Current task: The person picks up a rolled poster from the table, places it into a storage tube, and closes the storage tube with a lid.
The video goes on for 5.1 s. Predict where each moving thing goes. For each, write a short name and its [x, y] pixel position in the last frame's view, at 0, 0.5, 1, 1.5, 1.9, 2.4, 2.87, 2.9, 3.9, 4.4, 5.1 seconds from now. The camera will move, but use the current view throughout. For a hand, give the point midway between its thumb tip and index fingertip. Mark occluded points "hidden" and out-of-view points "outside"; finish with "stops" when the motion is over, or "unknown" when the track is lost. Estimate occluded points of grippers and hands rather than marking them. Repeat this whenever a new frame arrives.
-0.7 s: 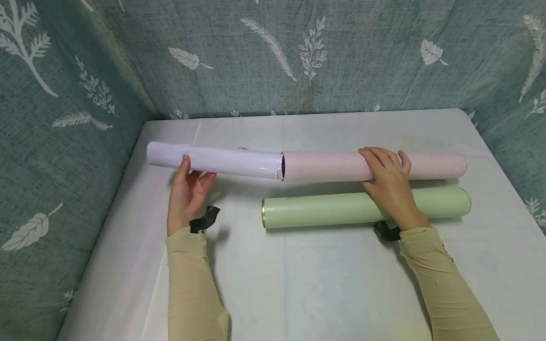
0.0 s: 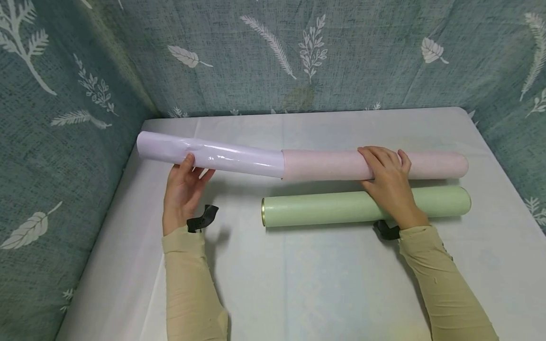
rolled white poster: [211, 155] [210, 155] [217, 156] [225, 156] [230, 158] [236, 161] [239, 162] [240, 162] [249, 164] [255, 164] [262, 166]
left hand: [188, 152] [169, 147] [178, 150] [179, 147] [180, 152] [187, 156] [193, 156] [193, 157] [212, 162] [221, 161] [236, 162]

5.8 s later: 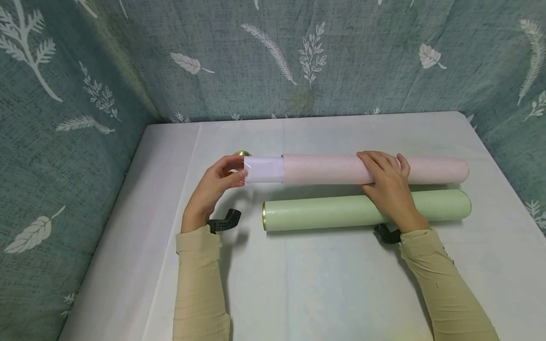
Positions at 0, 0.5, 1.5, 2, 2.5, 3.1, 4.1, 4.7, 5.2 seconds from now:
rolled white poster: [264, 170] [266, 170] [274, 170] [279, 171] [280, 171] [281, 172] hidden hidden hidden
round gold lid: [242, 154] [242, 154] [242, 154] [242, 154] [242, 154] [242, 154] [242, 154] [242, 154] [244, 166]
left hand: [240, 167] [243, 167] [259, 169] [267, 171] [272, 173] [276, 174] [260, 174] [241, 173] [242, 175]

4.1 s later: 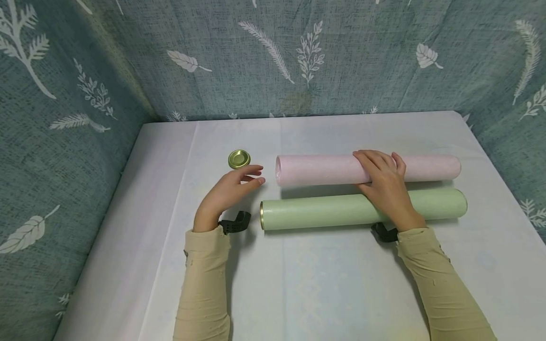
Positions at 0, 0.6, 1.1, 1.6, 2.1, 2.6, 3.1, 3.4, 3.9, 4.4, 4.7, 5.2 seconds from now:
round gold lid: [239, 159] [239, 159] [241, 165] [240, 182] [244, 185] [246, 179] [248, 182] [247, 177] [253, 171] [263, 171] [271, 172] [275, 171]
left hand: [257, 174] [238, 172] [240, 174] [236, 180] [240, 185] [246, 178] [241, 185] [241, 184] [247, 174] [259, 168] [265, 169] [269, 171]

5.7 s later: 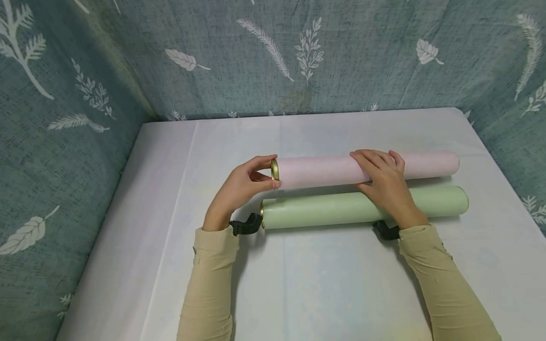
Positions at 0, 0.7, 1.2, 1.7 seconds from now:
pink storage tube: [367, 169] [367, 168] [366, 168] [354, 167]
round gold lid: [275, 170] [276, 171] [274, 170] [261, 169]
left hand: [271, 170] [273, 169] [274, 168] [256, 174]

